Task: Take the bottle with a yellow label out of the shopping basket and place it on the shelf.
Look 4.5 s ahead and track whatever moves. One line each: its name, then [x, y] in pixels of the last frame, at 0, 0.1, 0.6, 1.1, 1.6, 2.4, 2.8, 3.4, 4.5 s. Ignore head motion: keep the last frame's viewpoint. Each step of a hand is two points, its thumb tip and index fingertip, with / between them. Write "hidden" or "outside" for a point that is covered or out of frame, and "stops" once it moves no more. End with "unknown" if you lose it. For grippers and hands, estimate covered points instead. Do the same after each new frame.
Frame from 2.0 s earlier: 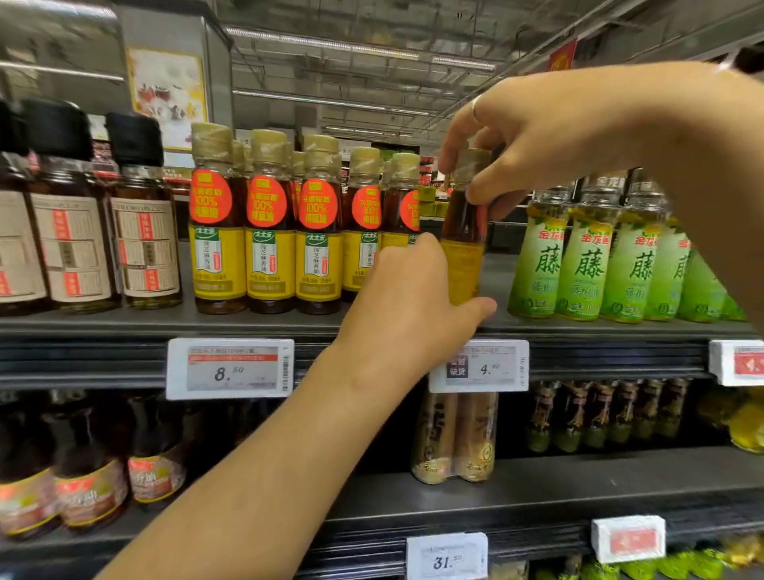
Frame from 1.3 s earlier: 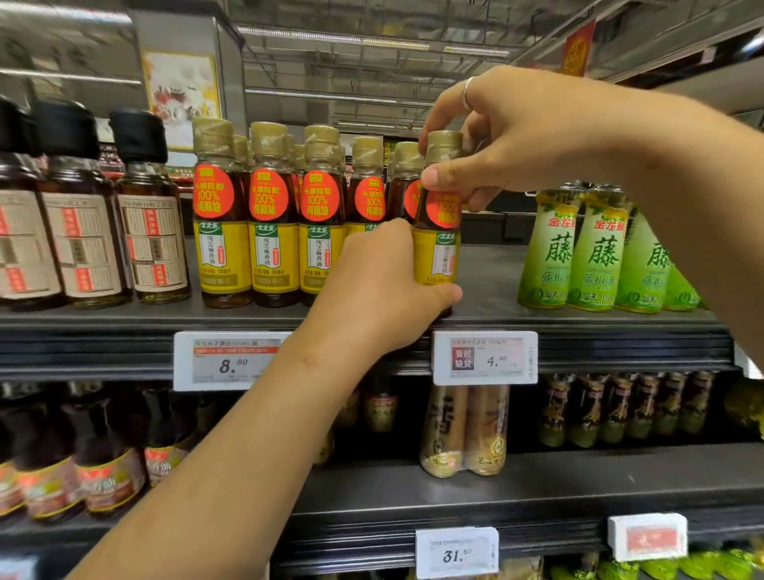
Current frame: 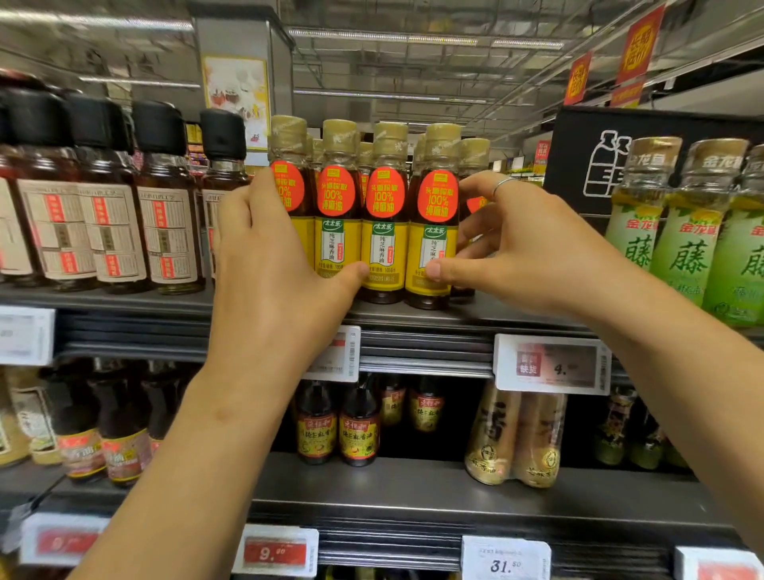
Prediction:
yellow-label oil bottle with gold cap: [473, 209] [473, 209] [470, 217] [470, 217] [475, 220] [485, 222] [484, 222] [475, 227] hidden
left hand: [370, 265]/[288, 169] [369, 264]/[284, 169] [366, 262]/[285, 169] [455, 132]/[474, 74] [463, 257]/[477, 145] [452, 284]/[476, 130] [467, 256]/[475, 138] [407, 308]/[415, 281] outside
right hand: [421, 270]/[435, 193] [424, 268]/[438, 198] [460, 250]/[472, 207] [450, 259]/[475, 225] [454, 270]/[463, 229] [461, 279]/[465, 228] [478, 283]/[491, 242] [583, 358]/[578, 333] outside

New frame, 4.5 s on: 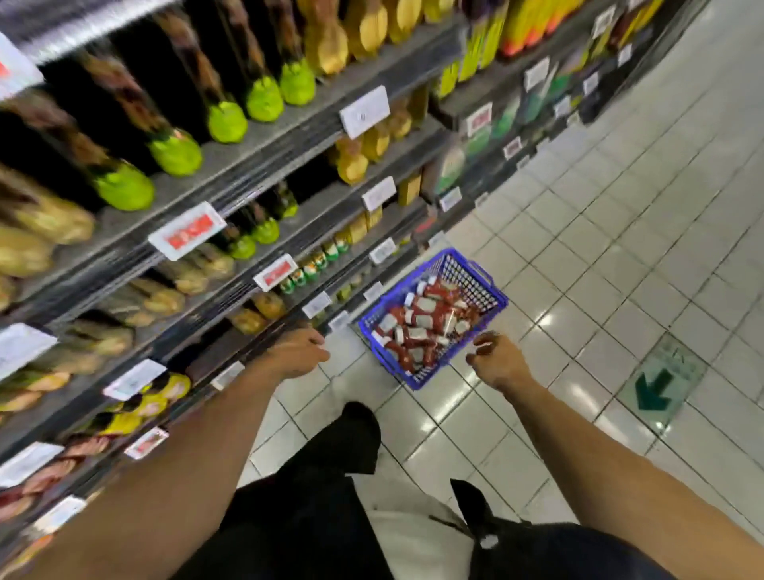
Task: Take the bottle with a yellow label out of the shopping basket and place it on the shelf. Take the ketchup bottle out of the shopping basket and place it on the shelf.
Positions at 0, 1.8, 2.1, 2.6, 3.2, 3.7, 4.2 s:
blue plastic shopping basket: [432, 318] [434, 310] [450, 310] [494, 315] [378, 459] outside outside
left hand: [330, 353]/[323, 348] [389, 352]/[379, 356] [398, 362]/[390, 362] [423, 419]/[407, 424] outside outside outside
right hand: [464, 357]/[467, 353] [475, 288]/[479, 282] [494, 280]/[503, 275] [529, 253]/[538, 242] [429, 314]/[442, 305] [257, 426]/[260, 410] outside/[30, 564]

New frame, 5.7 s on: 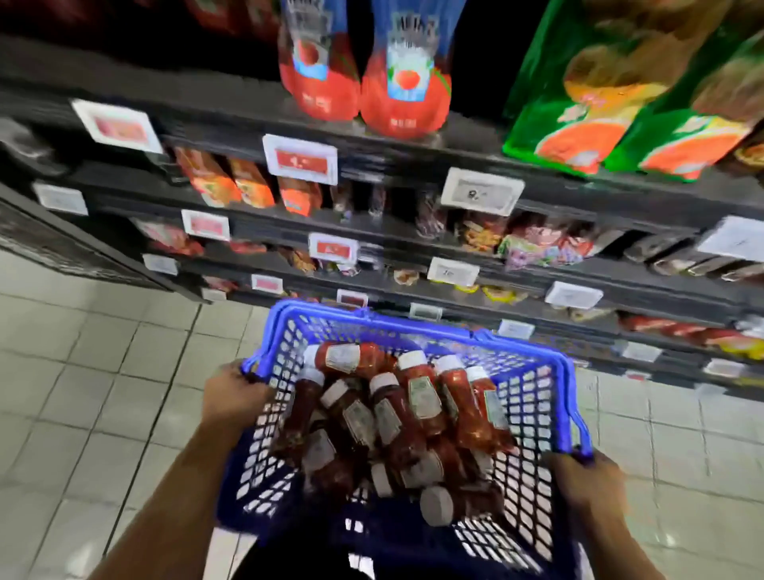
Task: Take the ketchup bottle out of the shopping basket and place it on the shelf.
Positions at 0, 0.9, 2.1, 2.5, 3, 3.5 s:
blue plastic shopping basket: [403, 437] [412, 423] [461, 407] [454, 415] stops
Heinz ketchup bottle with white cap: [396, 421] [396, 421] [396, 421] [477, 405] [501, 409] outside
Heinz ketchup bottle with white cap: [462, 404] [462, 404] [462, 404] [499, 399] [516, 408] outside
left hand: [271, 393]/[265, 388] [319, 410]/[313, 401] [403, 401]/[388, 394] [478, 413]/[448, 413] [484, 414]/[481, 424] [731, 399]/[684, 354]
right hand: [545, 456]/[558, 465] [498, 438]/[510, 442] [529, 422]/[544, 418] [484, 416]/[498, 396] [503, 422]/[507, 420] [727, 453]/[700, 390]

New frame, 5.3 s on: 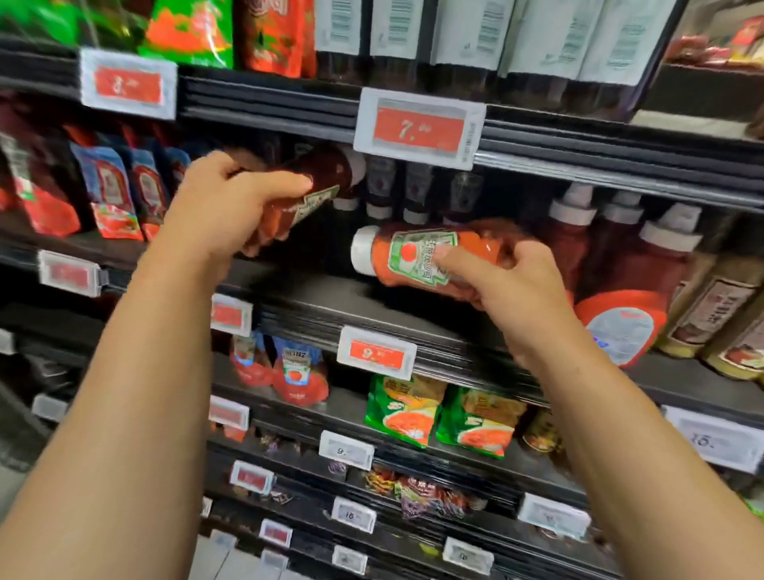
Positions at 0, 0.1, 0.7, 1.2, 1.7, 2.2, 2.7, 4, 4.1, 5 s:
Heinz ketchup bottle with white cap: [304, 191] [287, 185] hidden hidden [324, 186] [323, 185] [320, 177] [292, 173] [292, 173] [302, 171]
Heinz ketchup bottle with white cap: [432, 258] [411, 250] [377, 213] [388, 211] [417, 202] [406, 200] [394, 198] [394, 198] [394, 198] [358, 181]
left hand: [309, 175]/[286, 184] [285, 170]/[269, 190] unknown
right hand: [436, 250]/[453, 242] [408, 236]/[432, 223] [357, 183]/[375, 176] [349, 210]/[390, 190] [377, 210]/[410, 207] [316, 187]/[325, 179] [310, 198]/[334, 185] [394, 194]/[417, 188] [397, 210]/[439, 204] [342, 197]/[375, 180]

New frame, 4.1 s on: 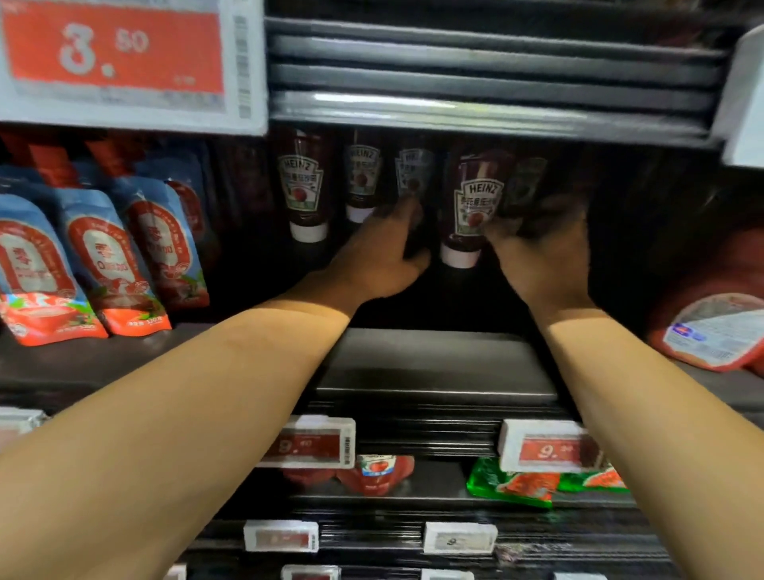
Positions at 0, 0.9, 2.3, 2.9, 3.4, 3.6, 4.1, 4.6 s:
Heinz ketchup bottle with white cap: [473, 203] [386, 183] [366, 186] stops
left hand: [426, 255]/[419, 208] [332, 201]/[281, 178] [326, 261]/[311, 247] outside outside outside outside outside
right hand: [476, 219]/[521, 203] [371, 208]/[406, 179] [421, 281]/[434, 259] outside outside outside outside outside

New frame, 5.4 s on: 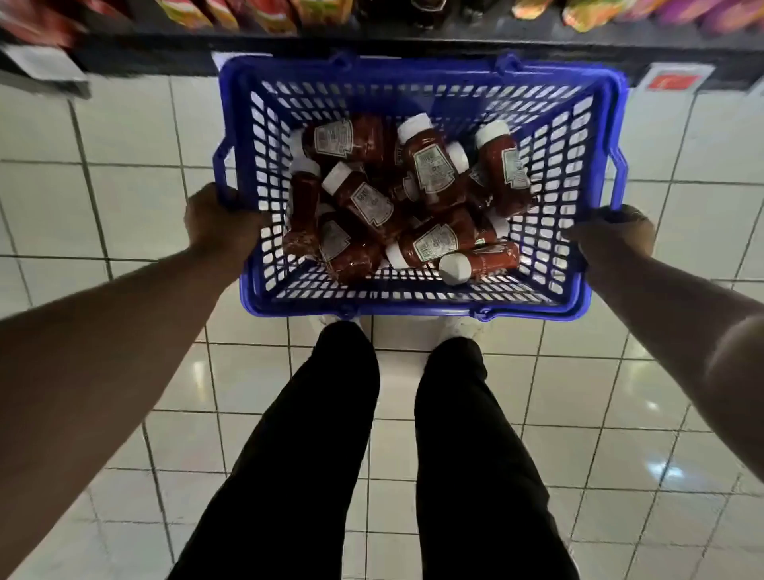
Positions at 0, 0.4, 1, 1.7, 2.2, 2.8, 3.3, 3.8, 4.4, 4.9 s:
blue plastic shopping basket: [418, 189] [417, 205] [417, 205] [417, 205] [417, 205] [417, 205] hidden hidden hidden hidden
Heinz ketchup bottle with white cap: [344, 246] [344, 246] [353, 250] [352, 275] hidden hidden hidden hidden hidden hidden
Heinz ketchup bottle with white cap: [432, 164] [432, 164] [426, 168] [484, 193] hidden hidden hidden hidden hidden hidden
left hand: [273, 223]/[249, 209] [275, 216]/[238, 210] [372, 237]/[320, 235] [363, 252]/[350, 260] unknown
right hand: [558, 236]/[583, 224] [556, 212]/[610, 198] [416, 219]/[453, 168] [480, 220]/[497, 204] unknown

